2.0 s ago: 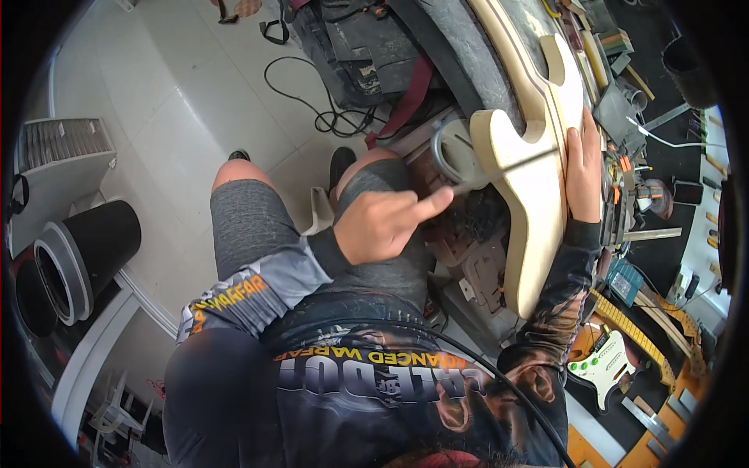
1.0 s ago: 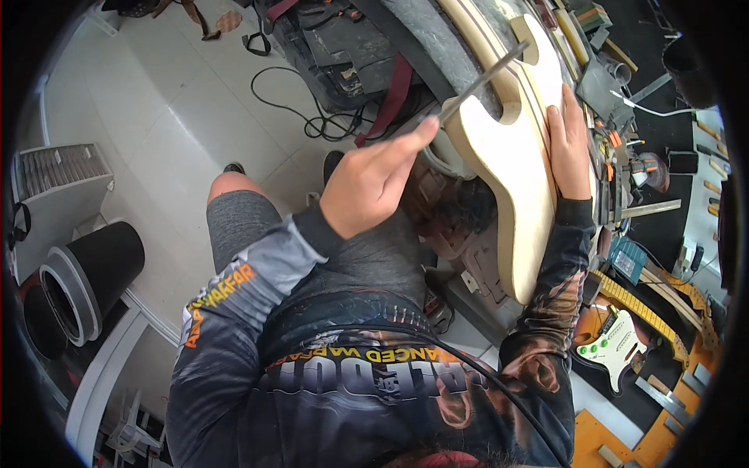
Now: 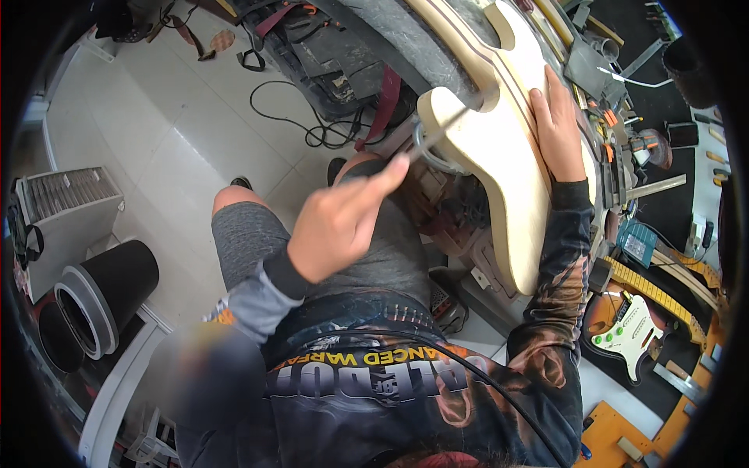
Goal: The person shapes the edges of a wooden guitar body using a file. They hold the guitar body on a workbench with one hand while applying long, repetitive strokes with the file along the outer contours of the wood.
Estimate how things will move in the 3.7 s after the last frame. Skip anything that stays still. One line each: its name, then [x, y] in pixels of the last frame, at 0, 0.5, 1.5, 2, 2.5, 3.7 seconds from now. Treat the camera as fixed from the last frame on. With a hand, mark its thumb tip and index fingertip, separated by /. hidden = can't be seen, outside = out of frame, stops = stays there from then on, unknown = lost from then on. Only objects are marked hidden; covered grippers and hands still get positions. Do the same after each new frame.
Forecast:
long metal file: [439, 135] [447, 93] [468, 140] [468, 78] [405, 54] [468, 159]
unfinished pale wooden guitar: [517, 140] [518, 139] [529, 141] [529, 140] [521, 128] [522, 159]
left hand: [373, 195]/[403, 159] [378, 173]/[406, 128] [399, 188]/[422, 161] [410, 158]/[434, 118] [388, 120]/[390, 79] [413, 212]/[432, 180]
right hand: [534, 91]/[549, 66] [535, 91]/[549, 67] [544, 93]/[551, 69] [545, 90]/[552, 67] [532, 88]/[545, 62] [530, 257]/[544, 233]

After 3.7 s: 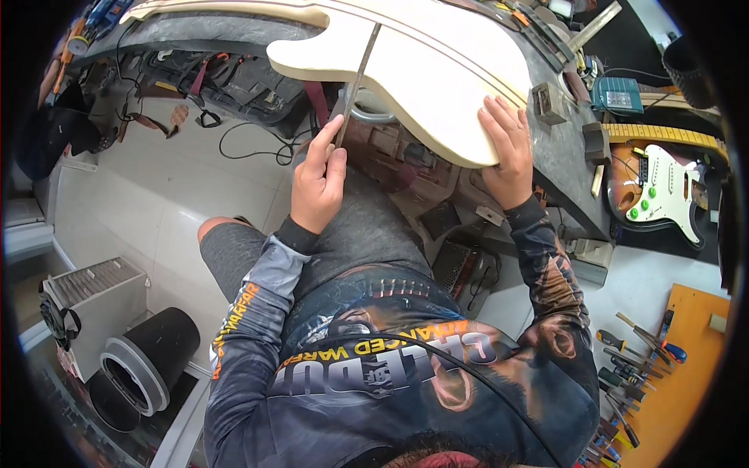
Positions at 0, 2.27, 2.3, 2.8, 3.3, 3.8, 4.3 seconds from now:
long metal file: [357, 84] [241, 153] [240, 154] [250, 159] [241, 167] [234, 167] [220, 163]
unfinished pale wooden guitar: [415, 58] [389, 54] [390, 53] [387, 52] [384, 23] [386, 21] outside
left hand: [339, 154]/[336, 117] [260, 195]/[256, 182] [260, 196]/[256, 183] [268, 201]/[262, 190] [258, 203]/[254, 194] [253, 196]/[249, 188] [242, 189]/[238, 183]
right hand: [494, 147]/[480, 108] [357, 0]/outside outside outside [293, 36]/[291, 18] [303, 74]/[277, 35] outside

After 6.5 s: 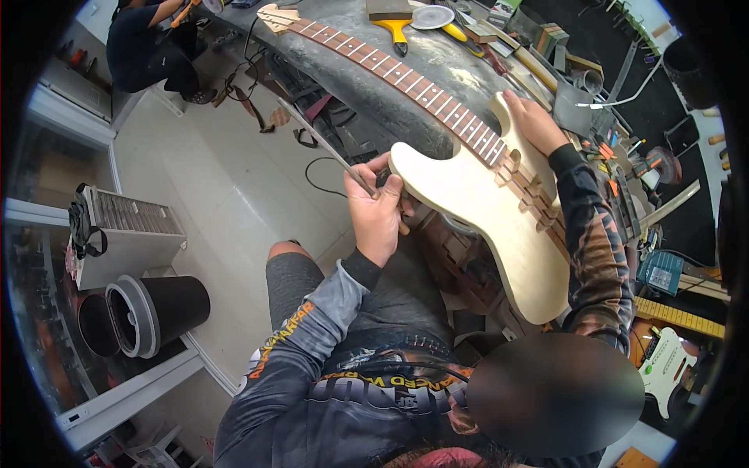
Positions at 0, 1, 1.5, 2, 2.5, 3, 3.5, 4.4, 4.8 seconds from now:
long metal file: [334, 153] [319, 121] [317, 118] [441, 202] [435, 209] [454, 228] [464, 229] [466, 236] [466, 244]
unfinished pale wooden guitar: [506, 193] [474, 160] [489, 159] [502, 178] [504, 192] [504, 192] [505, 191] [503, 188] [501, 187]
left hand: [394, 172]/[374, 177] [354, 119]/[347, 124] [352, 136]/[348, 142] [402, 247]/[415, 232] [405, 263]/[412, 235] [408, 272]/[421, 247] [411, 271]/[430, 246] [413, 277]/[436, 253] [413, 286]/[437, 261]
right hand: [505, 90]/[507, 105] [474, 69]/[490, 86] [463, 204]/[472, 163] [488, 276]/[483, 241] [486, 298]/[492, 277] [468, 257]/[527, 214] [472, 255]/[527, 214] [465, 261]/[525, 215] [466, 262]/[525, 214]

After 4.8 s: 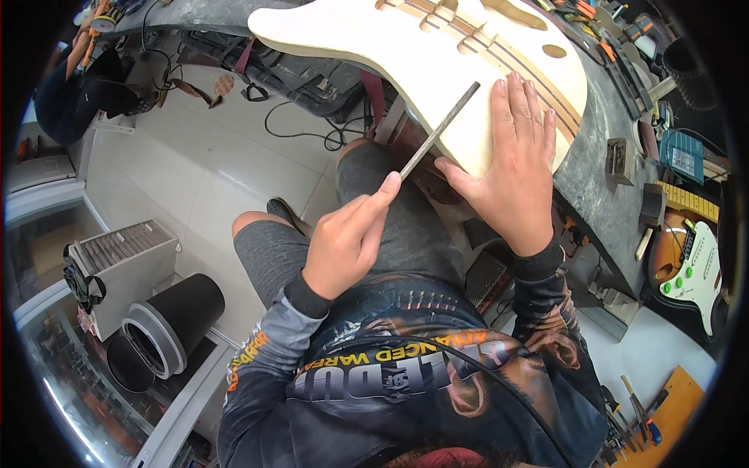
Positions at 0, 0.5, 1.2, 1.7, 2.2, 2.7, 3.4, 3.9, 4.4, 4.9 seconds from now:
long metal file: [434, 137] [434, 118] [435, 114] [429, 109] [423, 124] [409, 53] [409, 69] [400, 40] [416, 100] [406, 52]
unfinished pale wooden guitar: [459, 56] hidden hidden [461, 50] [451, 44] [449, 42] [447, 38] [447, 40] [438, 33] [443, 30]
left hand: [383, 208]/[398, 168] [378, 195]/[397, 157] [380, 188]/[399, 149] [395, 179]/[398, 145] [389, 181]/[391, 150] [382, 136]/[385, 97] [363, 149]/[373, 107] [371, 121]/[371, 81] [389, 160]/[390, 131] [379, 120]/[377, 87]

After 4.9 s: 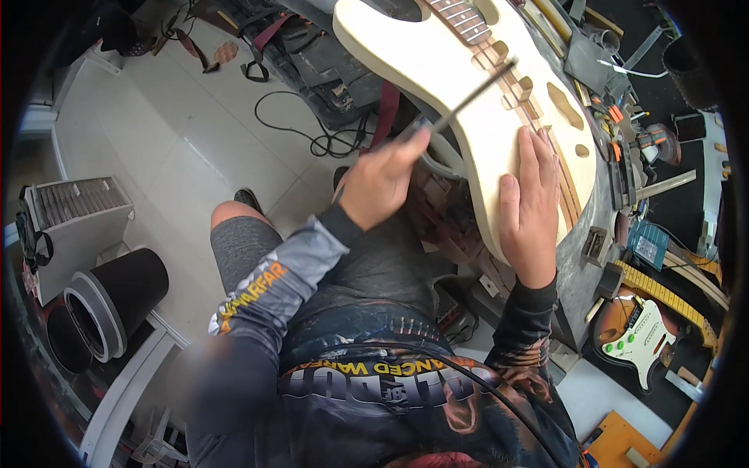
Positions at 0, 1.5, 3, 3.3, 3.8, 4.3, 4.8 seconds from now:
long metal file: [462, 105] [442, 90] [422, 133] [437, 113] [432, 133] [410, 72] [384, 45]
left hand: [408, 159]/[426, 130] [390, 164]/[409, 114] [385, 182]/[401, 154] [391, 173]/[406, 144] [379, 192]/[397, 163] [373, 143]/[386, 100] [354, 127]/[363, 84]

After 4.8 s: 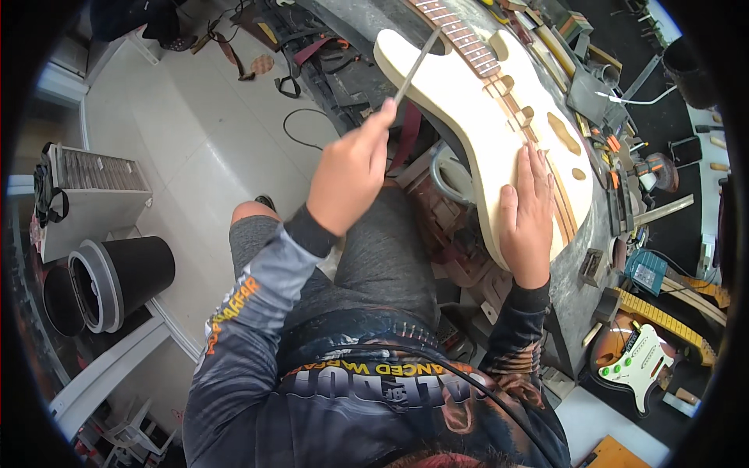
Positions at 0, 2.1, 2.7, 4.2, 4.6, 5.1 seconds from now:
long metal file: [412, 73] [412, 113] [400, 50] [278, 60] [241, 53] [320, 70]
left hand: [381, 140]/[391, 104] [379, 166]/[388, 132] [371, 115]/[379, 82] [299, 130]/[283, 102] [244, 122]/[236, 97] [284, 122]/[288, 99]

